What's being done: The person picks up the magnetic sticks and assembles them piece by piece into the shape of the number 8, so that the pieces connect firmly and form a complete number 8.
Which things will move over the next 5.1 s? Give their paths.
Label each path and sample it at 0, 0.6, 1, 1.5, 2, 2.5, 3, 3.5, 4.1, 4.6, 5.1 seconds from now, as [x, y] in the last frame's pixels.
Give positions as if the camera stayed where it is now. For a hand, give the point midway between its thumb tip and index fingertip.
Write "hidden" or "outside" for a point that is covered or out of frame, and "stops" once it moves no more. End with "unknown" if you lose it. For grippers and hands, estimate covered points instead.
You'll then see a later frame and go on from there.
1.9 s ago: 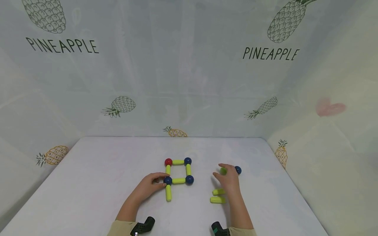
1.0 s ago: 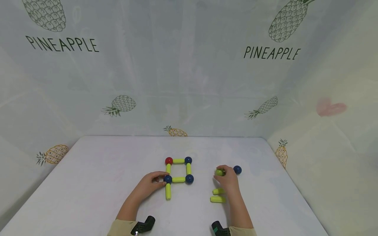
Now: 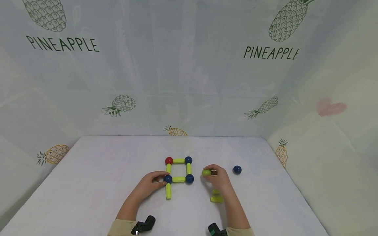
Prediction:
green magnetic ball: [207, 172] [193, 177] [188, 181] [182, 186] [177, 192] [173, 199] [171, 204] [170, 204] [170, 202] stops
right hand: [205, 175] [192, 181] [185, 185] [178, 190] [173, 197] [169, 205] [166, 209] stops

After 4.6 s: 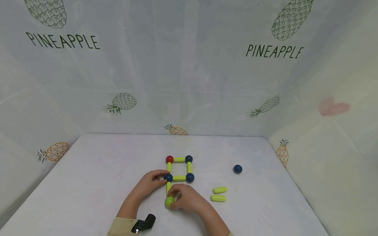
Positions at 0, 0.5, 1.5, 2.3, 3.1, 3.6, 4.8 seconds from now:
left hand: [169, 180] [168, 180] [168, 179] [165, 181] [166, 194] [167, 200] [167, 205]
right hand: [168, 206] [167, 206] [166, 206] [196, 198] [216, 199] [223, 203] [216, 204]

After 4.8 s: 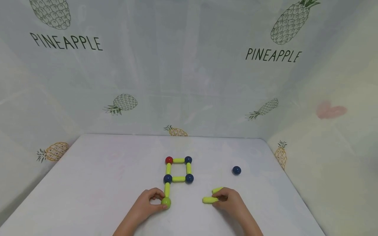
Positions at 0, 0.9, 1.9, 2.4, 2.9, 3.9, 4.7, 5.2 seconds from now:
lime green magnetic stick: [210, 200] [190, 202] [180, 203] stops
right hand: [215, 205] [194, 207] [182, 208] [182, 208] [181, 207] [207, 191] [230, 177] [238, 174]

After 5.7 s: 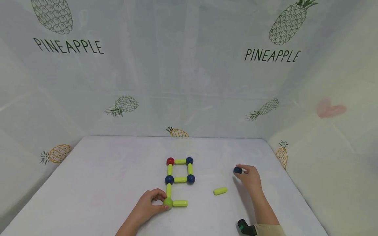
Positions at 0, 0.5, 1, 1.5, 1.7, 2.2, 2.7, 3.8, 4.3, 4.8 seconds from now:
blue magnetic ball: [238, 170] [238, 171] [235, 172] [229, 173] [227, 174] [220, 176] [214, 183] [199, 195] [196, 199] [194, 201]
right hand: [239, 173] [238, 174] [235, 175] [228, 177] [227, 178] [220, 179] [212, 185] [197, 198] [195, 202] [194, 204]

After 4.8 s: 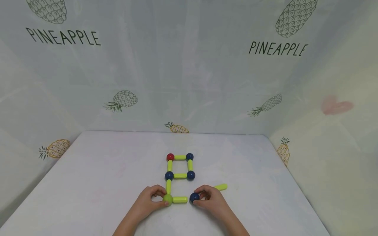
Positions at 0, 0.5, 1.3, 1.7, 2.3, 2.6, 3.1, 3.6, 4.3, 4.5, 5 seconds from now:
green magnetic ball: [167, 199] [167, 200] [168, 200] [169, 200] [169, 200] [169, 200] [168, 199] [168, 200] [169, 202] [170, 203] [172, 206]
lime green magnetic stick: [180, 199] [180, 199] [180, 199] [180, 199] [180, 199] [180, 199] [180, 199] [180, 199] [182, 202] [183, 202] [185, 205]
lime green magnetic stick: [221, 187] [221, 187] [221, 187] [221, 187] [221, 187] [221, 187] [220, 188] [217, 191] [210, 189] [205, 192] [203, 190]
right hand: [194, 201] [194, 201] [193, 202] [195, 200] [209, 188] [212, 187] [215, 191] [214, 193] [207, 191] [205, 189] [204, 186]

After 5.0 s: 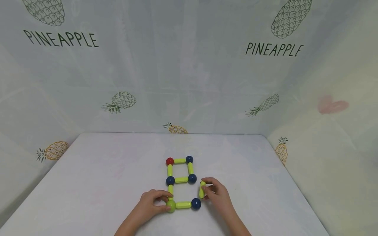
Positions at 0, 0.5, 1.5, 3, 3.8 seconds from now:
lime green magnetic stick: [202, 190] [201, 192] [198, 192] [194, 190] [194, 190]
left hand: [173, 206] [173, 207] [171, 199] stops
right hand: [203, 186] [201, 189] [199, 188] [193, 185] [197, 188]

